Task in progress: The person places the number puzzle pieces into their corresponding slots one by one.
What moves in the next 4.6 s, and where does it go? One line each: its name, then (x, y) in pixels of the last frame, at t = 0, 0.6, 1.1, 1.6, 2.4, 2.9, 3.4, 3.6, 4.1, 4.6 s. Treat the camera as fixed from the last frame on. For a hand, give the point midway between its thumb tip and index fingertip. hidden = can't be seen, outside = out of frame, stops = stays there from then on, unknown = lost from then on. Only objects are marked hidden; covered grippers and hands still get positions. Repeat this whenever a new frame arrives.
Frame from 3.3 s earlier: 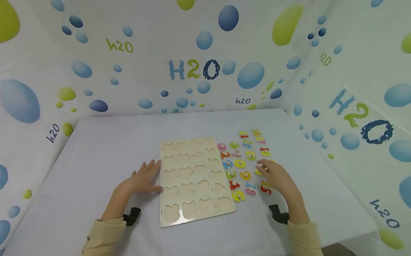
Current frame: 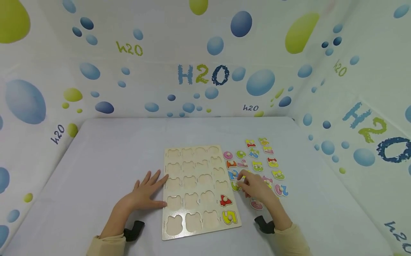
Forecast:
green number 3 piece: (236, 185) (222, 182) (220, 186) stops
blue number 2 piece: (232, 174) hidden hidden hidden (218, 173) stops
orange number 1 piece: (231, 164) (231, 164) (231, 164) (231, 164) hidden hidden (229, 164) (223, 158) (215, 161) (216, 160)
right hand: (229, 186) (220, 181) (216, 186) unknown

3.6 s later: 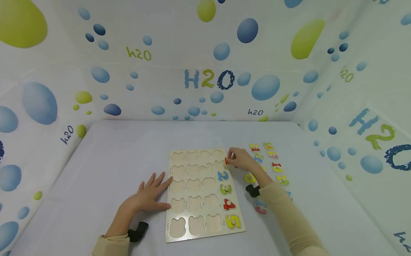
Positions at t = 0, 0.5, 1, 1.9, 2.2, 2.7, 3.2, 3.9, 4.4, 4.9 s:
orange number 1 piece: (227, 161) (219, 164) stops
pink number 0 piece: (232, 158) (232, 158) (232, 158) (216, 153) stops
right hand: (223, 161) (213, 163) unknown

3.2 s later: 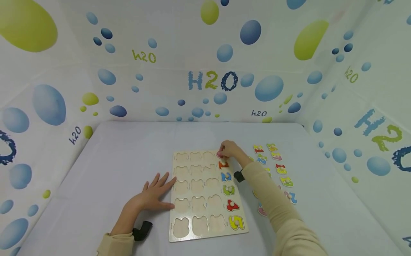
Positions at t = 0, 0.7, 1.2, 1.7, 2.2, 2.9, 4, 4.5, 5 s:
green number 6 piece: (249, 159) (249, 159) (249, 159) (248, 159) (214, 151) (208, 156) stops
pink number 7 piece: (250, 169) (250, 169) (250, 169) (250, 169) hidden hidden (238, 160) (209, 167) (208, 169)
right hand: (215, 154) (214, 154) (223, 147) (242, 157) (211, 149) (201, 154) (231, 162) (205, 167) (205, 168)

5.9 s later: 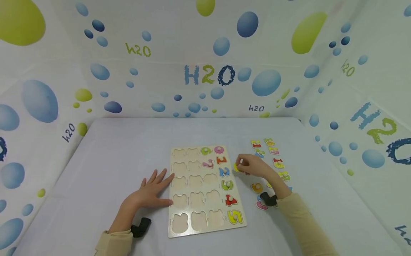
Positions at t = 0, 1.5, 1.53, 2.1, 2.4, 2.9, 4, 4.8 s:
yellow number 8 piece: (238, 167) (211, 178) stops
orange number 9 piece: (257, 188) (255, 187) (255, 186) (213, 193) stops
blue and pink number 10 piece: (261, 203) (261, 203) (261, 203) hidden hidden hidden (247, 195) (215, 217)
right hand: (231, 169) (249, 187) (249, 186) (208, 195) (206, 198) (206, 197) (240, 197) (209, 217)

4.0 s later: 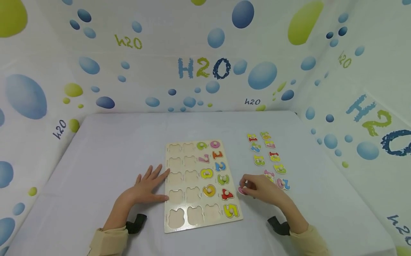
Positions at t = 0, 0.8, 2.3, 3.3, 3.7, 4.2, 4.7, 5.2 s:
blue and pink number 10 piece: (243, 190) (211, 213) (214, 212) stops
orange and red number 15 piece: (275, 195) (275, 195) (275, 195) (218, 194) (193, 214) (194, 216) stops
pink and yellow number 14 piece: (269, 175) (269, 175) (269, 175) (269, 175) (269, 175) (269, 175) (242, 175) (219, 176)
right hand: (235, 192) (205, 212) (214, 204) (213, 196) (188, 214) (192, 214) unknown

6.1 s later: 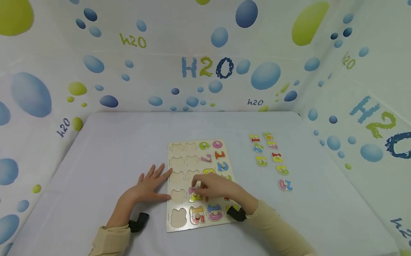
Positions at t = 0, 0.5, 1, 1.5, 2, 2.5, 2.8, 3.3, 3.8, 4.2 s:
yellow and green number 13 piece: (261, 161) (261, 161) (246, 160) (194, 174) stops
yellow and blue number 12 piece: (258, 148) (258, 148) (258, 148) (258, 148) (258, 148) (258, 145) (257, 143) (230, 147) (194, 157) (195, 158)
right hand: (191, 189) (254, 158) (235, 161) (190, 174) (190, 173) (234, 145) (250, 144) (226, 148) (188, 157) (188, 158)

